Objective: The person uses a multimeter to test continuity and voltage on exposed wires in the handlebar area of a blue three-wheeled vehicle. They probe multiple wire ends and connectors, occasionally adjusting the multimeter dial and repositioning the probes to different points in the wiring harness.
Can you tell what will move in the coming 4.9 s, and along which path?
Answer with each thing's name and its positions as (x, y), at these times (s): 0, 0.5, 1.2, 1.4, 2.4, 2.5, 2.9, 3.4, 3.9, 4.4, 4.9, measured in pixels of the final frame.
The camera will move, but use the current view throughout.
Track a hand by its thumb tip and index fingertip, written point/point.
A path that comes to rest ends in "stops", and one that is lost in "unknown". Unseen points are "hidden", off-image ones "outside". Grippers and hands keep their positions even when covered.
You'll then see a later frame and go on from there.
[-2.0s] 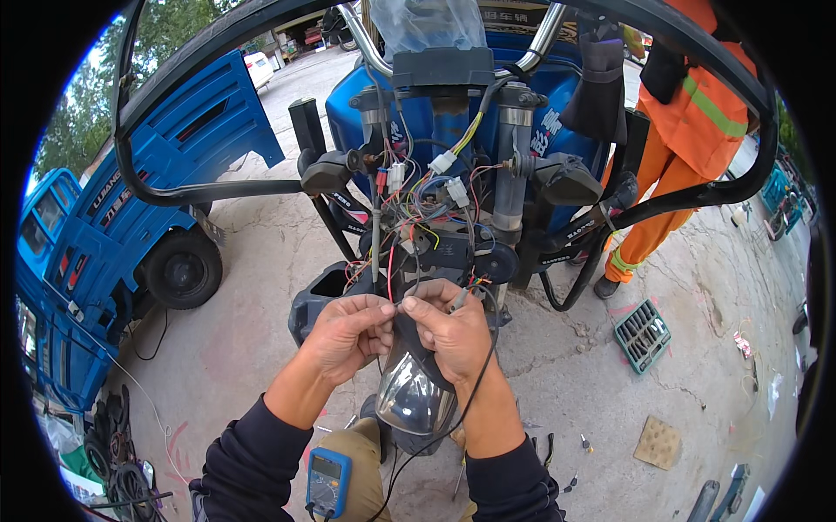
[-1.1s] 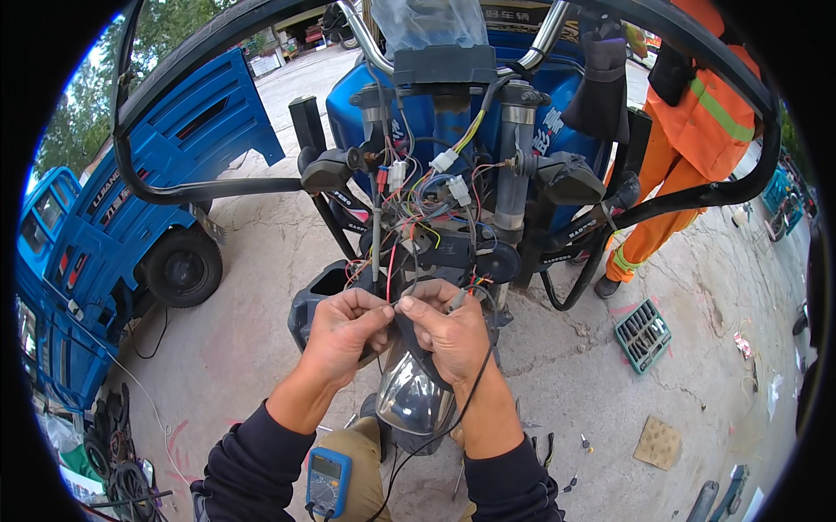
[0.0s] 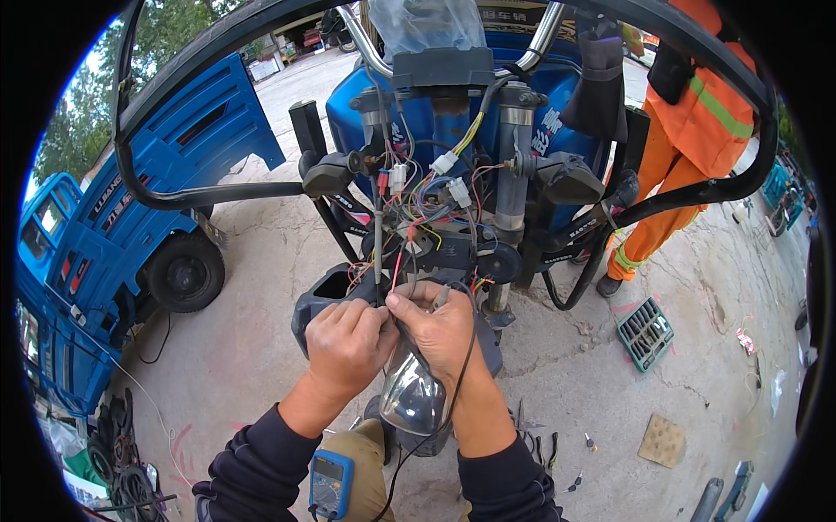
blue digital multimeter: (329, 484) (329, 484) (329, 484) (329, 484) (329, 484) (329, 484) (338, 489) outside outside outside outside
black test probe with lead: (441, 298) (445, 297) (468, 303) (476, 305) (513, 320) (519, 346) (408, 484) outside outside outside outside
loose red wire: (397, 268) (398, 268) (355, 241) (350, 231) (384, 270) stops
thin black wire: (415, 268) (416, 268) (430, 275) (433, 275) (425, 281) (425, 281) hidden hidden hidden hidden hidden
left hand: (385, 322)/(380, 318) (387, 319)/(382, 313) (336, 262)/(341, 269) (323, 244)/(328, 251) (292, 381)/(285, 362) (310, 442)/(301, 422) (339, 489)/(340, 488) (319, 511)/(356, 492) (315, 515)/(373, 518) outside outside/(352, 516)
right hand: (390, 296)/(391, 296) (392, 294)/(392, 294) (422, 301)/(416, 299) (430, 302)/(425, 301) (466, 308)/(460, 309) (468, 336)/(463, 333) (379, 484)/(386, 491) outside/(370, 519) outside outside outside

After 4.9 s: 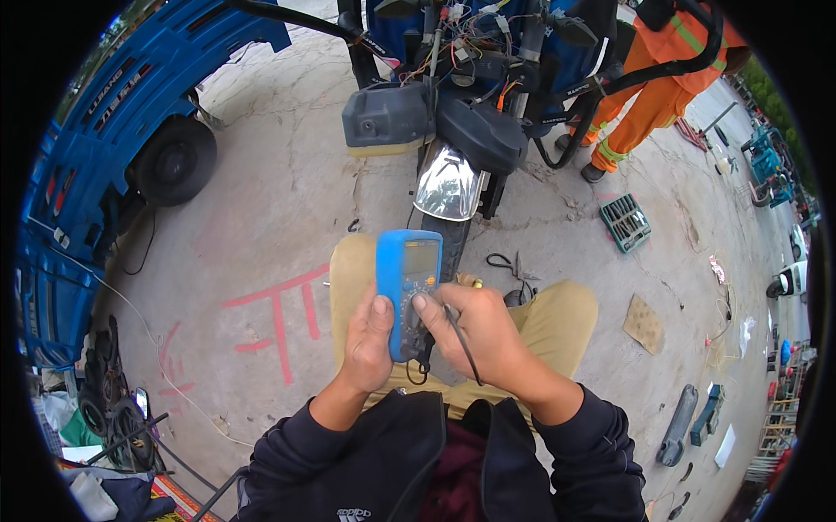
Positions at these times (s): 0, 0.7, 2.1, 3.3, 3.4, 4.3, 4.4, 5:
blue digital multimeter: (409, 295) (393, 280) (255, 324) (364, 268) stops
black test probe with lead: (448, 313) (440, 284) (436, 255) (445, 126) (438, 126) (424, 93) (423, 91) (469, 131)
left hand: (374, 293)/(412, 270) (344, 275)/(394, 260) (247, 342)/(272, 315) (347, 243)/(340, 245) (345, 186)/(343, 194) (439, 26)/(429, 36) (446, 24)/(437, 37) (444, 16)/(443, 34)
right hand: (420, 308)/(440, 323) (406, 282)/(413, 307) (413, 259)/(408, 254) (447, 115)/(457, 100) (440, 114)/(451, 101) (422, 86)/(432, 91) (421, 84)/(431, 89) (416, 97)/(424, 109)

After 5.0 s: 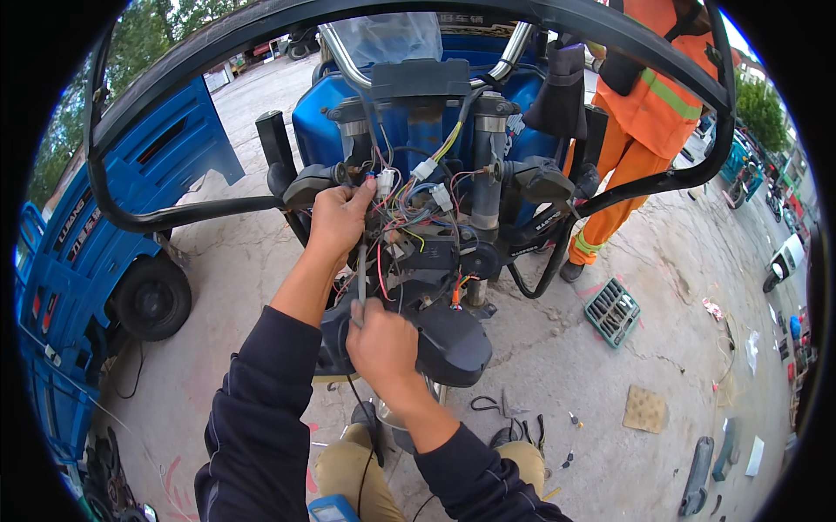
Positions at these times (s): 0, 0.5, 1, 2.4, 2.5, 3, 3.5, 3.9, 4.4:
gray test probe with lead: (362, 278) (438, 399) (457, 324) (436, 320) (436, 321) (423, 305) (424, 315) (424, 311) (423, 308)
black test probe with lead: (418, 360) (473, 419) (502, 353) (482, 335) (482, 335) hidden hidden hidden hidden
left hand: (373, 180)/(377, 204) (360, 318)/(367, 330) (403, 316)/(409, 314) (393, 320)/(395, 310) (391, 322)/(396, 314) (394, 326)/(393, 316) (400, 313)/(396, 322) (401, 316)/(395, 313) (391, 328)/(395, 316)
right hand: (356, 308)/(368, 320) (438, 416)/(433, 388) (473, 341)/(471, 329) (453, 323)/(458, 325) (453, 326)/(461, 330) (404, 319)/(405, 319) (410, 326)/(413, 315) (410, 323)/(410, 313) (407, 327)/(403, 322)

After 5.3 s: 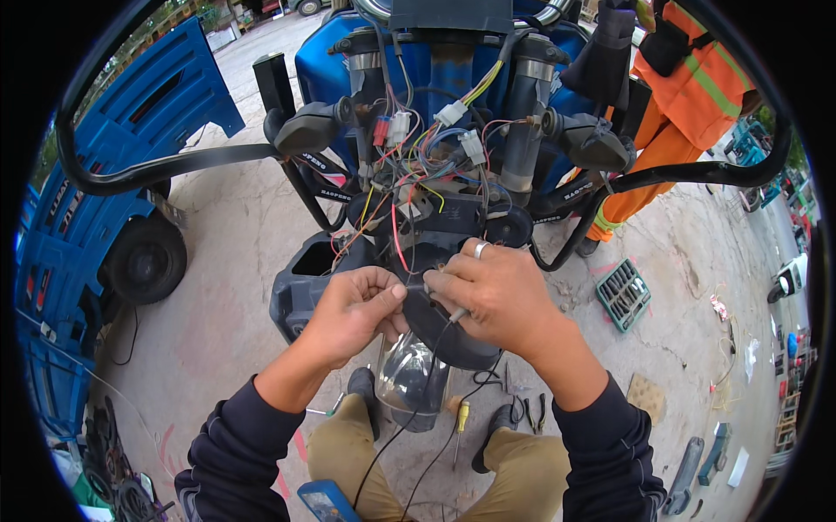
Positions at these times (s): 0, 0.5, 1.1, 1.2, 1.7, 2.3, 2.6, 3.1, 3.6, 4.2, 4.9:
blue digital multimeter: (328, 502) (328, 502) (328, 502) (328, 502) (328, 502) (328, 502) (328, 502) (328, 502) (328, 502) (338, 507) outside
gray test probe with lead: (438, 290) (438, 291) (437, 292) (438, 287) (441, 289) (437, 290) (434, 292) (454, 277) stops
black test probe with lead: (457, 315) (468, 309) (466, 312) (462, 318) (466, 321) (456, 323) (450, 324) (512, 332) (528, 421) (345, 499) (378, 418)
left hand: (401, 286)/(402, 297) (395, 299)/(396, 287) (402, 297)/(399, 293) (406, 285)/(401, 297) (401, 298)/(402, 277) (407, 296)/(402, 288) (406, 291)/(399, 295) (373, 274)/(367, 275) (312, 372)/(312, 358) (303, 497)/(315, 492) (391, 508)/(427, 478)
right hand: (448, 299)/(441, 283) (443, 302)/(440, 284) (447, 301)/(440, 282) (453, 299)/(439, 278) (460, 303)/(447, 280) (454, 300)/(440, 281) (447, 302)/(437, 285) (494, 307)/(502, 298) (488, 413)/(489, 411) outside/(361, 517) outside/(474, 500)

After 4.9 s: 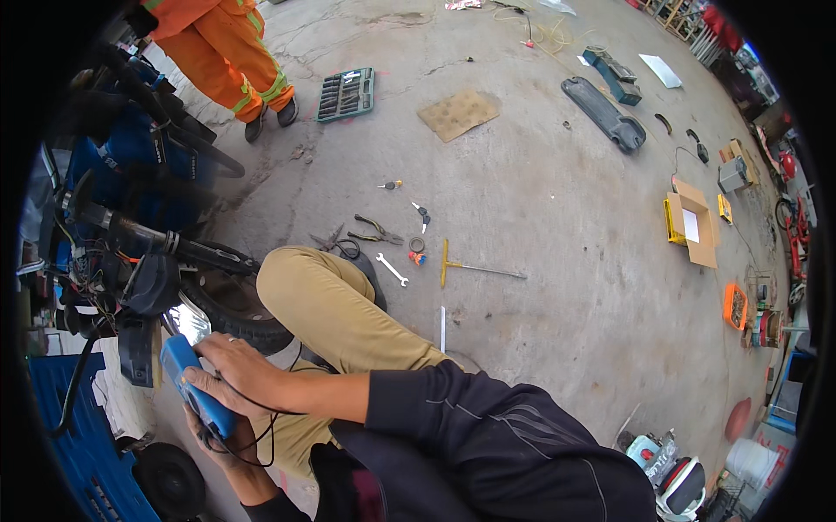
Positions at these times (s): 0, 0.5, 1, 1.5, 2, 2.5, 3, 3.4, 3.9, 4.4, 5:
blue digital multimeter: (197, 388) (189, 386) (217, 355) (258, 274) (273, 263) (222, 199) (125, 205) (69, 212) (195, 194) (268, 212) (282, 224)
black test probe with lead: (212, 371) (276, 348) (334, 327) (334, 327) (304, 276) (268, 206) (235, 124) outside hidden (247, 152) (242, 173)
left hand: (185, 404)/(202, 370) (196, 395)/(217, 370) (223, 369)/(243, 353) (242, 280)/(264, 283) (253, 263)/(267, 265) (219, 218)/(234, 213) (131, 249)/(149, 231) (81, 271)/(94, 248) (204, 201)/(215, 203) (270, 213)/(274, 222) (273, 220)/(268, 232)
right hand: (187, 376)/(199, 353) (461, 348)/(457, 352) (401, 237)/(406, 242) (365, 155)/(372, 161) (394, 213)/(398, 222) (298, 152)/(293, 149) (238, 112)/(237, 125) outside outside (246, 144)/(250, 150) (238, 163)/(243, 170)

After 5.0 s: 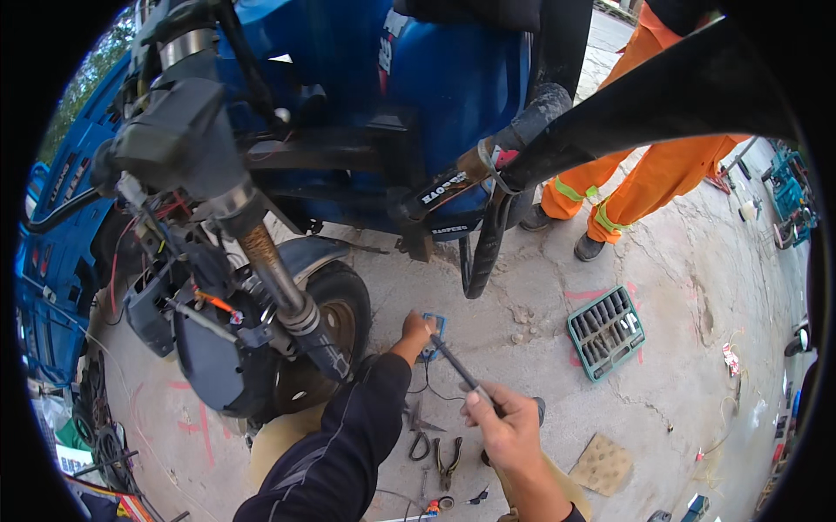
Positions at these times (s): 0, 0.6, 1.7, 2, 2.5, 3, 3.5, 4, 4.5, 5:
black test probe with lead: (461, 369) (475, 322) (335, 271) (325, 240) (395, 237) (416, 239) (377, 236) (411, 244) (405, 188) (423, 195)
left hand: (431, 319)/(416, 314) (365, 218)/(360, 219) (379, 190)/(363, 171) (363, 176)/(335, 166) (372, 167)/(339, 162) (373, 170)/(364, 160) (356, 164)/(368, 170) (357, 184)/(360, 174) (299, 175)/(299, 151) (359, 181)/(332, 169)
right hand: (469, 397)/(463, 393) (474, 353)/(468, 347) (485, 313)/(478, 315) (477, 279)/(472, 283) (472, 271)/(465, 275) (480, 274)/(472, 278) (466, 271)/(458, 274) (418, 220)/(406, 210) (372, 193)/(372, 176) (416, 198)/(413, 183)

